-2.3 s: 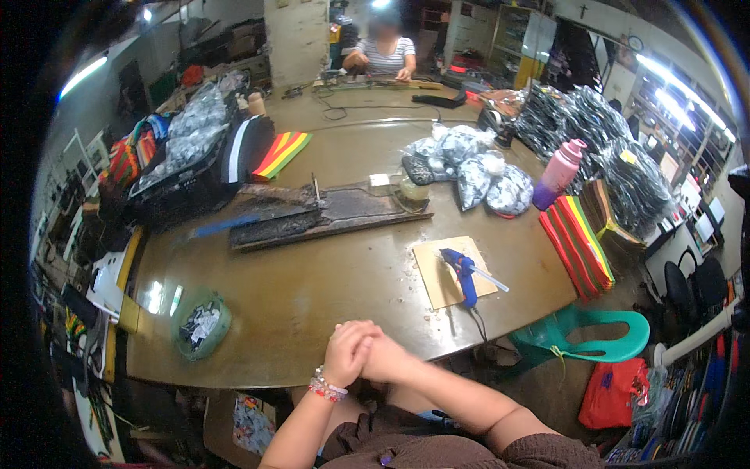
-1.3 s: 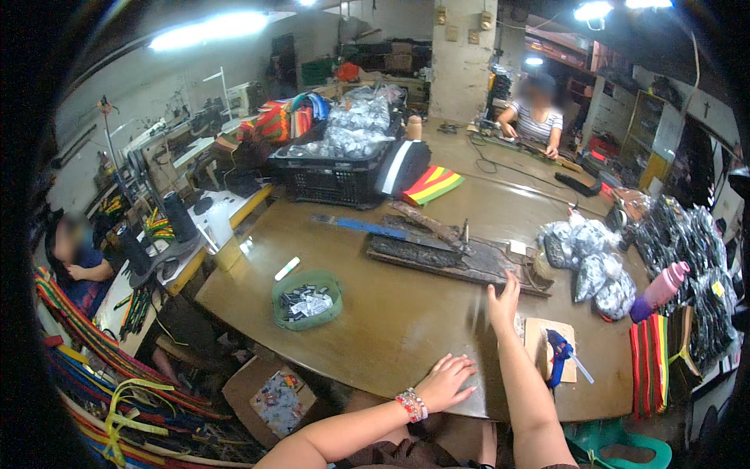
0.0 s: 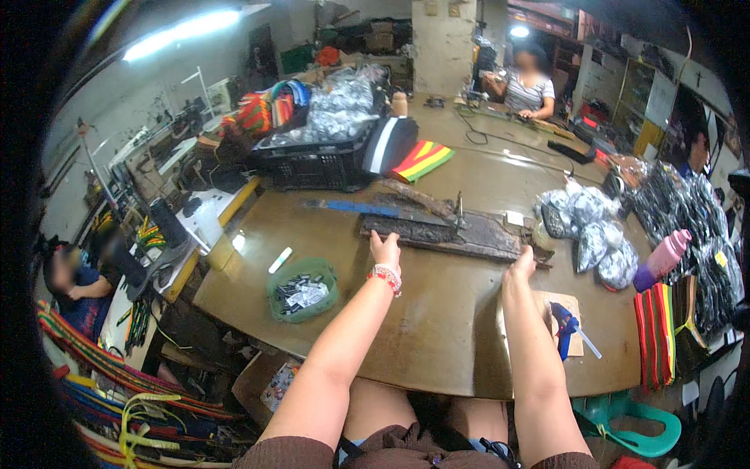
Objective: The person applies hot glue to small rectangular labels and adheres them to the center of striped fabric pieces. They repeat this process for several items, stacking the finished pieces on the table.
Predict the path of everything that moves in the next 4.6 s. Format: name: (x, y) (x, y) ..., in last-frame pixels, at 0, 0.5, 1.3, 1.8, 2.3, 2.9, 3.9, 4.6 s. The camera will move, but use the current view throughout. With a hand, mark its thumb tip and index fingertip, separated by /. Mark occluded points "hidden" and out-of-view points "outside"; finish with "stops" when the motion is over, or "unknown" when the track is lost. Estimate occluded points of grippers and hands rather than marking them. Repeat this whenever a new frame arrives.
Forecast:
stack of green, yellow and red striped fabric pieces: (423, 159) (423, 159) (423, 159) (423, 159) (423, 159) (425, 162) (441, 99) (426, 175)
wooden cutter board with blue blade: (451, 236) (459, 220) (467, 221) stops
left hand: (391, 235)/(371, 229) (400, 231)/(381, 223) (410, 259)/(413, 252) (420, 263)/(423, 260) (424, 260)/(427, 258) (414, 179)/(404, 178) (417, 120)/(427, 131) (325, 188)/(338, 183)
right hand: (523, 246)/(524, 248) (519, 231)/(530, 236) (459, 306)/(463, 298) (462, 306)/(467, 301) (463, 307)/(467, 300) (451, 318)/(459, 304) (429, 251)/(444, 243) (436, 238)/(430, 204)

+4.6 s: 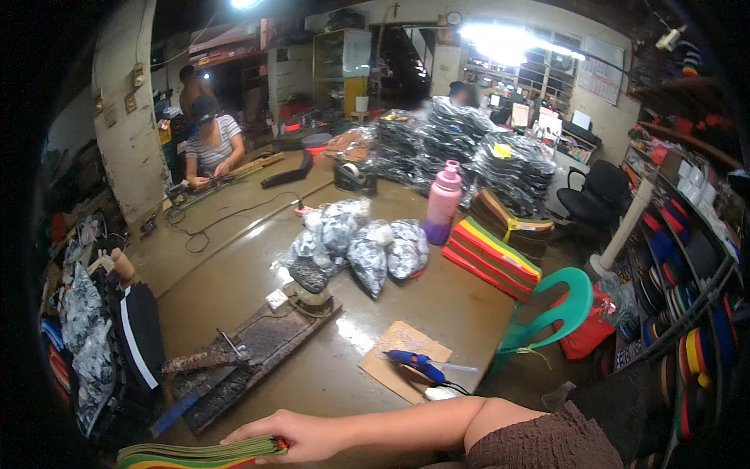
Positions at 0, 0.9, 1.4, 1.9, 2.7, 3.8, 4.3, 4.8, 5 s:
blue hot glue gun: (417, 363) (417, 363) (417, 363) (417, 363) (417, 363) (417, 363) (417, 363) (415, 332) (416, 333)
stack of green, yellow and red striped fabric pieces: (202, 456) outside (406, 466) outside outside outside stops
left hand: (155, 464)/(152, 444) outside outside outside outside outside outside outside outside
right hand: (263, 463)/(225, 441) (391, 453)/(370, 443) (384, 439)/(365, 415) outside (642, 444)/(643, 460) (398, 440)/(355, 418) (449, 386)/(448, 371) (416, 339)/(424, 324) (422, 345)/(434, 327)

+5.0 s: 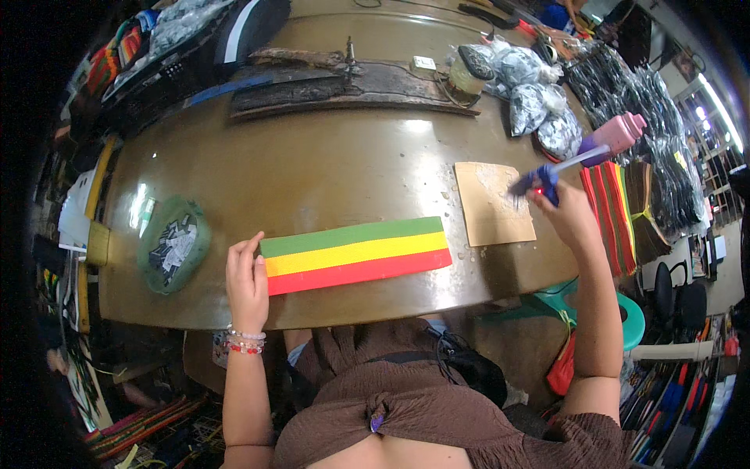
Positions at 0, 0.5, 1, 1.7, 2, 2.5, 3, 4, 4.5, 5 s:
blue hot glue gun: (539, 181) (385, 269) (372, 272) (518, 212) (517, 221) stops
green plastic bowl of labels: (173, 245) (173, 245) (173, 245) (173, 245) (173, 245) (217, 252) stops
white rectangular printed label: hidden hidden hidden hidden hidden hidden (211, 233) (336, 276) (335, 278) (333, 284)
left hand: (257, 258)/(259, 235) (275, 265)/(272, 240) (275, 263)/(272, 240) (254, 261)/(257, 246) (208, 253)/(204, 239) (234, 255)/(231, 243) (207, 222)/(205, 216) (316, 275)/(306, 276) (318, 277)/(304, 275) (295, 300)/(295, 277)
right hand: (528, 201)/(546, 201) (387, 291)/(401, 265) (373, 293)/(403, 265) (506, 227)/(520, 228) (482, 270)/(484, 267) (469, 260)/(473, 261) (471, 253)/(474, 254) (351, 262)/(357, 254) (354, 269)/(356, 253) (362, 327)/(358, 267)

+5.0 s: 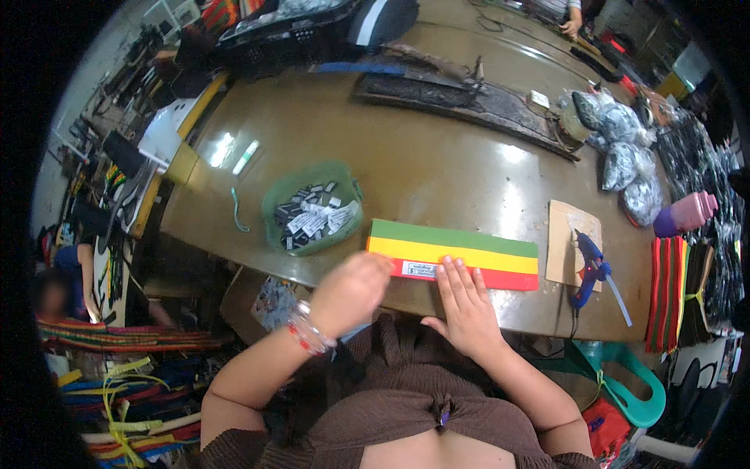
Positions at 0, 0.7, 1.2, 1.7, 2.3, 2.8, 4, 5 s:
blue hot glue gun: (593, 263) (593, 263) (593, 263) (593, 263) (593, 263) (593, 262) (538, 323) (593, 279)
small black tag: hidden hidden hidden (329, 181) (403, 257) (481, 292) (487, 273) (482, 359)
left hand: (376, 277)/(383, 256) (319, 177)/(314, 176) (302, 165)/(300, 156) (324, 187)/(324, 184) (393, 258)/(397, 248) (471, 287)/(478, 283) (479, 271)/(483, 264) (482, 344)/(494, 336)
right hand: (424, 323)/(442, 266) (403, 313)/(426, 263) (402, 307)/(425, 259) (412, 311)/(433, 264) (459, 323)/(477, 293) (579, 270)/(593, 266) (526, 333)/(545, 327) (481, 361)/(484, 359)

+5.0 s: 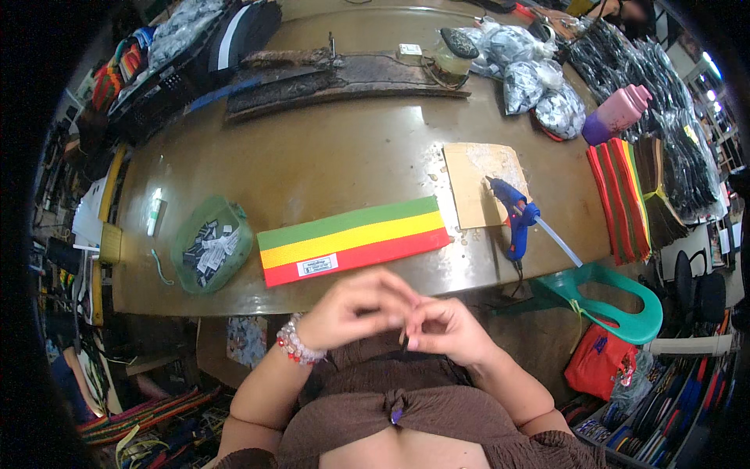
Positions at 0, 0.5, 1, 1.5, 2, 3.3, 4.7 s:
single green, yellow and red striped fabric piece: (354, 240) (391, 233) (399, 248) (401, 239) (352, 193) (359, 164) (359, 164)
white rectangular printed label: (318, 265) (335, 292) (355, 321) (359, 238) (366, 158) (328, 180) (328, 180)
small black tag: (405, 339) (414, 261) (408, 252) hidden hidden hidden hidden
left hand: (398, 323)/(409, 311) (386, 264)/(394, 246) (395, 266)/(405, 244) (395, 263)/(387, 256) (334, 194)/(340, 175) (388, 265)/(379, 214) (374, 264)/(372, 217)
right hand: (405, 341)/(408, 338) (420, 266)/(413, 263) (417, 257)/(409, 254) (406, 265)/(416, 242) (442, 282)/(458, 254) (426, 284)/(430, 275) (388, 265)/(390, 205)

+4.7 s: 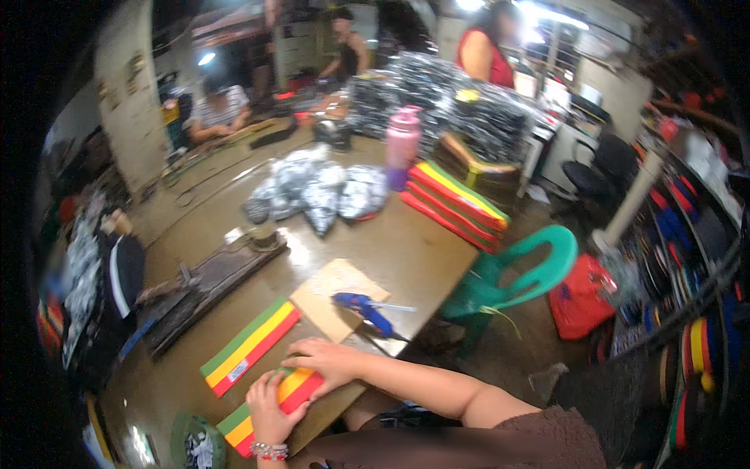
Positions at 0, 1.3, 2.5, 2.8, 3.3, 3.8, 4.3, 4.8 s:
blue hot glue gun: (364, 310) (364, 310) (355, 279) (322, 338) (308, 384) (378, 268) (359, 310) (359, 310)
white rectangular printed label: hidden hidden hidden hidden hidden hidden (198, 434) (277, 400)
left hand: (307, 406)/(280, 377) (236, 434)/(216, 420) (288, 391)/(286, 385) (223, 407)/(219, 399) (296, 417)/(287, 413) (239, 428)/(235, 421) (195, 442)/(191, 441) (267, 408)/(263, 410)
right hand: (315, 400)/(285, 362) (306, 385)/(293, 340) (359, 289)/(368, 272) (338, 348)/(343, 329) (324, 393)/(328, 369) (374, 279)/(378, 274) (388, 356)/(388, 339) (280, 390)/(282, 389)

